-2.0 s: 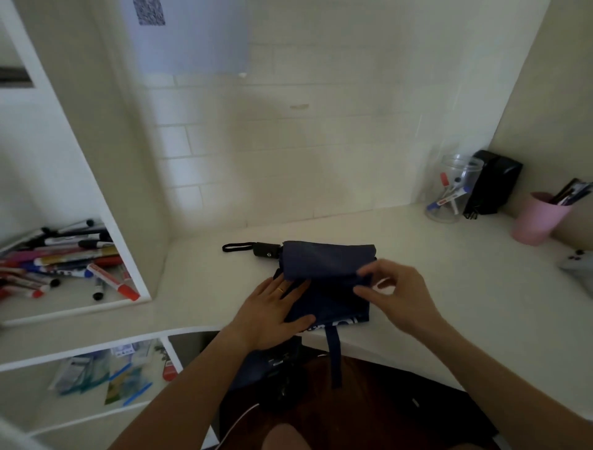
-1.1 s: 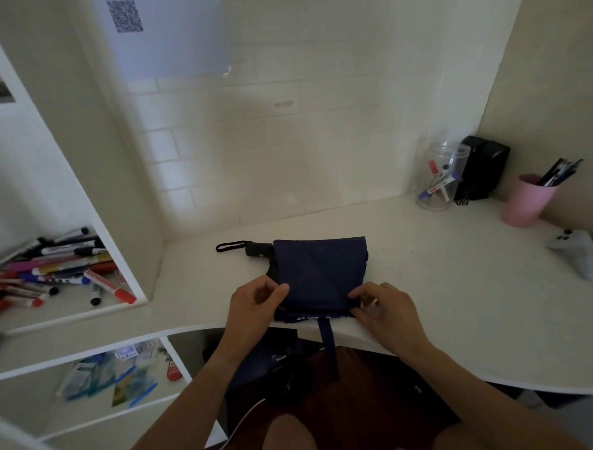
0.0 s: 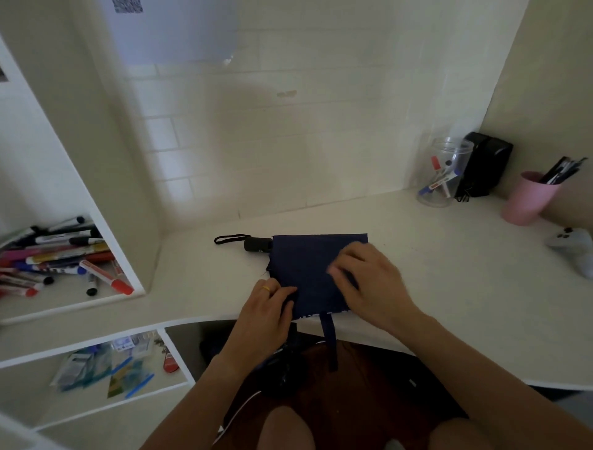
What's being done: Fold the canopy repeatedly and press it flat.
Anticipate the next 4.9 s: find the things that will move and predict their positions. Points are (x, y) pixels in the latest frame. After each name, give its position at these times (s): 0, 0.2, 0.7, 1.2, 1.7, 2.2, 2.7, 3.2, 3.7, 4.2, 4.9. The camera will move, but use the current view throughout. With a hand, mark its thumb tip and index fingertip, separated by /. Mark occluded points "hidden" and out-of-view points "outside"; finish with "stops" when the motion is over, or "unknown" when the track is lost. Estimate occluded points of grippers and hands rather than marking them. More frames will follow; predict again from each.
left hand: (290, 303)/(292, 288) (289, 306)/(292, 292) (305, 298)/(309, 274) (307, 299)/(311, 276) (310, 298)/(313, 272) (310, 297)/(312, 275) (301, 269)/(286, 261) (296, 299)/(290, 272) (318, 296)/(324, 272) (310, 274)/(310, 265) (314, 263)/(312, 246)
right hand: (333, 269)/(332, 270) (313, 296)/(314, 264) (322, 249)/(320, 241) (329, 223)/(329, 224) (342, 221)/(353, 228) (353, 281)/(348, 275) (350, 305)/(344, 301) (356, 306)/(351, 302) (337, 274)/(331, 266) (334, 301)/(327, 270) (349, 256)/(342, 246)

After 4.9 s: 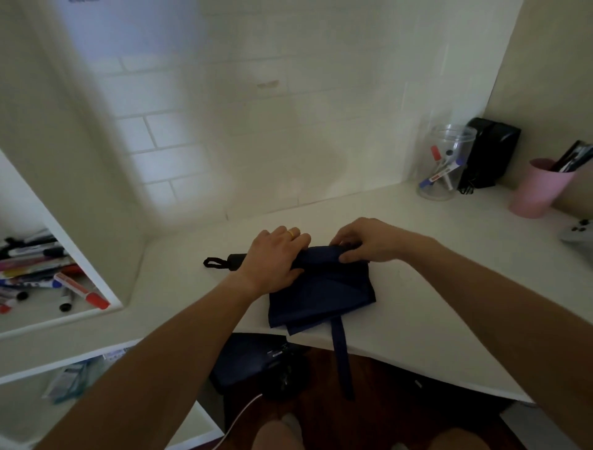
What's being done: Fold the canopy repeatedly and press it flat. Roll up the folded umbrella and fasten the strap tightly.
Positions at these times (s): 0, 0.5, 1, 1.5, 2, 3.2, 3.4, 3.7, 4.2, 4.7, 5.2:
navy folding umbrella: (311, 276) (313, 282) (313, 288) (317, 292) (321, 298) (331, 311) (334, 311) (333, 311) (337, 314) (345, 237) (360, 246)
left hand: (303, 268)/(301, 250) (302, 274)/(305, 259) (311, 291)/(308, 271) (305, 299)/(311, 279) (316, 299)/(320, 273) (328, 316)/(341, 287) (327, 317)/(343, 289) (327, 315)/(343, 290) (336, 315)/(341, 300) (363, 187)/(348, 200) (329, 68)/(329, 108)
right hand: (340, 261)/(333, 249) (349, 274)/(342, 258) (350, 281)/(341, 264) (358, 285)/(356, 280) (350, 348)/(359, 312) (370, 308)/(361, 300) (373, 309)/(370, 301) (368, 302)/(371, 295) (367, 312)/(363, 296) (374, 260)/(398, 207) (390, 279)/(369, 228)

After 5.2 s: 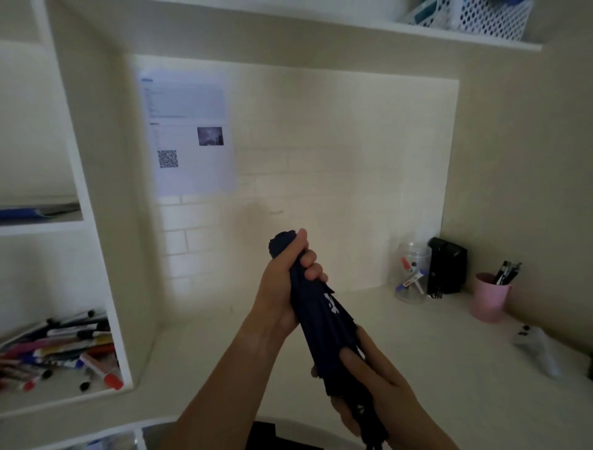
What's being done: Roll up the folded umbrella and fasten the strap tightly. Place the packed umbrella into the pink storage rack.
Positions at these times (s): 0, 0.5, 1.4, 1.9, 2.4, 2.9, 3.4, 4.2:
navy folding umbrella: (323, 329) (323, 301) (332, 288) (396, 351) outside outside outside outside
left hand: (308, 233)/(308, 252) (347, 270)/(347, 266) (376, 293)/(371, 293) (397, 372)/(371, 341) outside/(514, 431) outside outside outside
right hand: (340, 350)/(329, 319) (352, 331)/(325, 354) (375, 345)/(352, 370) (400, 322)/(423, 309) outside/(577, 418) unknown

